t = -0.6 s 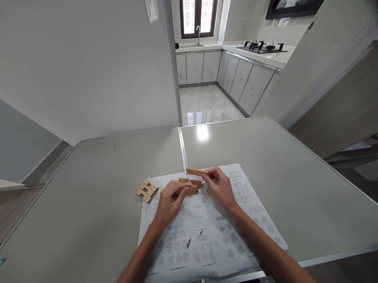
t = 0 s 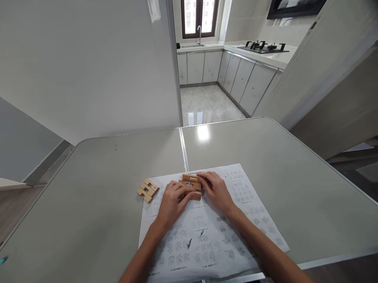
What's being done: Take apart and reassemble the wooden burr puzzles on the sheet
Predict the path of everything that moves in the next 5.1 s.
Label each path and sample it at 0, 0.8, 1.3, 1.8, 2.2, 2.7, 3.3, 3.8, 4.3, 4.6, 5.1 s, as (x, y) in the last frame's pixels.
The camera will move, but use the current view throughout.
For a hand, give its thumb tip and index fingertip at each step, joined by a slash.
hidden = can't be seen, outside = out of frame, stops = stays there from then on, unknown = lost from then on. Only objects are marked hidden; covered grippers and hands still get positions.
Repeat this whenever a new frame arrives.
light wooden block burr puzzle: (148, 189) (148, 189) (150, 189) (157, 199) (147, 198) (144, 197) (146, 200) stops
flat brown puzzle piece with closed slot: (191, 178) (189, 181) (188, 181) (185, 183) (182, 189) (178, 184) (168, 177) stops
flat brown C-shaped puzzle piece: (194, 186) (185, 186) (182, 187) (179, 189) (177, 196) (173, 190) (162, 183) stops
flat brown notched puzzle piece: (195, 196) (181, 194) (178, 193) (174, 195) (171, 204) (164, 197) (157, 189) stops
left hand: (193, 192)/(194, 193) (172, 181)/(169, 175) (159, 184)/(153, 175) (164, 198)/(161, 185) (183, 211)/(180, 183) (180, 193)/(178, 177) (188, 185)/(189, 174) (207, 184)/(208, 178) stops
right hand: (201, 178)/(196, 176) (195, 187)/(190, 179) (189, 203)/(181, 190) (190, 202)/(182, 194) (192, 200)/(182, 192) (193, 197)/(184, 188) (195, 190)/(187, 184) (199, 192)/(193, 189) stops

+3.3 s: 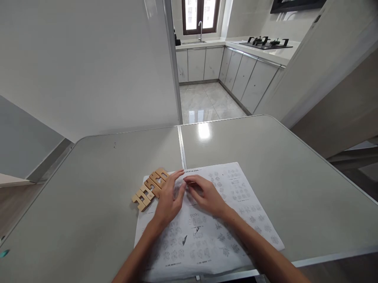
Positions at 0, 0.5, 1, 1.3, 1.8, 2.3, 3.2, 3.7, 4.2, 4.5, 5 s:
left hand: (184, 184)/(186, 173) (203, 182)/(204, 176) stops
right hand: (191, 188)/(183, 182) (196, 190)/(190, 188) stops

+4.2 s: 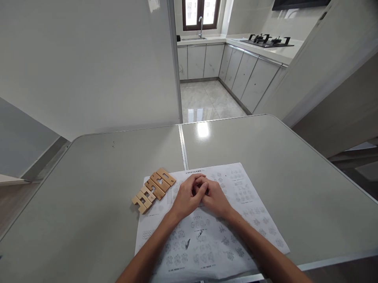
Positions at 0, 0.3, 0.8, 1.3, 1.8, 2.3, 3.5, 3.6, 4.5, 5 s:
light wooden block burr puzzle: (144, 200) (144, 200) (144, 200) (144, 200) (144, 200) (145, 201) (196, 186) (196, 187) (192, 185) (195, 183)
left hand: (206, 184)/(208, 177) (206, 184)/(207, 177) (206, 184)/(207, 177) (206, 184)/(207, 177) (175, 194)/(172, 183) (154, 201)/(140, 188) (199, 198)/(194, 176) (197, 198)/(193, 177) (176, 177)/(187, 175) (189, 186)/(193, 176)
right hand: (198, 191)/(193, 190) (198, 191)/(192, 190) (198, 191)/(192, 190) (198, 191)/(194, 190) (196, 189)/(191, 189) (197, 189)/(191, 190) (202, 177)/(199, 174) (200, 177)/(198, 174) (203, 172)/(203, 174) (203, 173)/(203, 175)

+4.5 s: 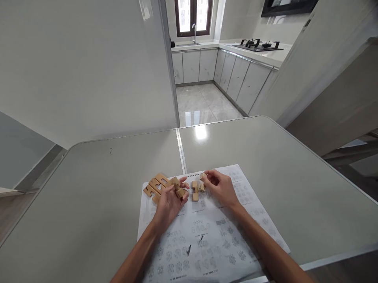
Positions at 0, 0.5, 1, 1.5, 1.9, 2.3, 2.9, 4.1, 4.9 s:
light wooden block burr puzzle: (191, 189) (194, 187) (192, 185) (193, 188) (192, 189) (192, 189) (191, 191) (180, 185) (189, 191)
left hand: (175, 182)/(187, 180) (188, 191)/(192, 180) (191, 191)/(196, 185) (195, 197)/(199, 186) (197, 197)/(190, 176) (198, 198)/(193, 178) (196, 200)/(194, 182) (188, 190)/(178, 175) (197, 201)/(187, 182)
right hand: (202, 176)/(203, 178) (202, 177)/(202, 178) (201, 181)/(193, 178) (196, 187)/(194, 185) (195, 189)/(199, 187) (195, 190)/(199, 187) (195, 189)/(198, 189) (193, 200)/(191, 182) (197, 192)/(191, 184)

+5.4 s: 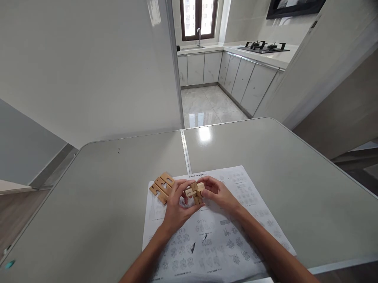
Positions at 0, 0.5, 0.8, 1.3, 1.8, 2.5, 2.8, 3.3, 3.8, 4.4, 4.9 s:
light wooden block burr puzzle: (195, 192) (193, 189) (195, 193) (206, 172) (233, 164) stops
flat brown puzzle piece with closed slot: (168, 179) (168, 179) (168, 179) (168, 179) (168, 179) (168, 179) (170, 183) (192, 191) stops
flat brown C-shaped puzzle piece: (163, 186) (163, 186) (163, 186) (163, 186) (163, 186) (163, 186) (168, 189) (185, 195) stops
flat brown notched puzzle piece: (158, 193) (158, 193) (158, 193) (158, 193) (158, 193) (158, 193) (163, 195) (170, 197) (177, 198) (177, 197) (177, 194)
left hand: (204, 203)/(196, 182) (203, 201)/(193, 180) (205, 203)/(195, 181) (198, 193)/(190, 176) (197, 192)/(194, 185) (182, 187)/(182, 184) (177, 183)/(168, 174) (196, 198)/(192, 180) (176, 183)/(180, 177) (183, 213)/(177, 171) (182, 208)/(177, 172)
right hand: (200, 191)/(197, 184) (200, 188)/(194, 184) (200, 188)/(197, 192) (212, 171)/(205, 178) (231, 164)/(228, 167) (231, 163)/(228, 167) (226, 166)/(225, 169) (225, 166)/(224, 169) (196, 198)/(195, 177) (194, 203)/(192, 177) (195, 201)/(195, 177)

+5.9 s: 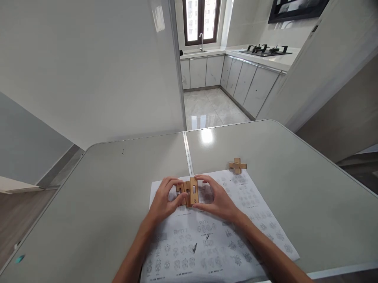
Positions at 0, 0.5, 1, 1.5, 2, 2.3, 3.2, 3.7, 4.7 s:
flat brown C-shaped puzzle piece: (187, 192) (187, 192) (187, 192) (187, 192) (185, 200) (187, 196) (189, 196) (189, 196) (189, 192)
flat brown notched puzzle piece: (181, 190) (184, 183) (172, 177) (173, 178) (175, 175) (181, 176) (187, 180) (186, 180) (188, 183)
left hand: (186, 193)/(185, 185) (185, 186)/(181, 196) (173, 178)/(175, 185) (174, 177)/(175, 185) (172, 178)/(176, 183) (177, 181)/(182, 179) (181, 182)/(187, 180) (178, 181)/(185, 181) (183, 183)/(182, 193)
right hand: (194, 206)/(195, 179) (191, 211)/(193, 177) (187, 217)/(179, 195) (185, 212)/(179, 196) (187, 214)/(183, 202) (187, 209)/(184, 198) (191, 209)/(183, 200) (193, 207)/(186, 198) (193, 201)/(195, 201)

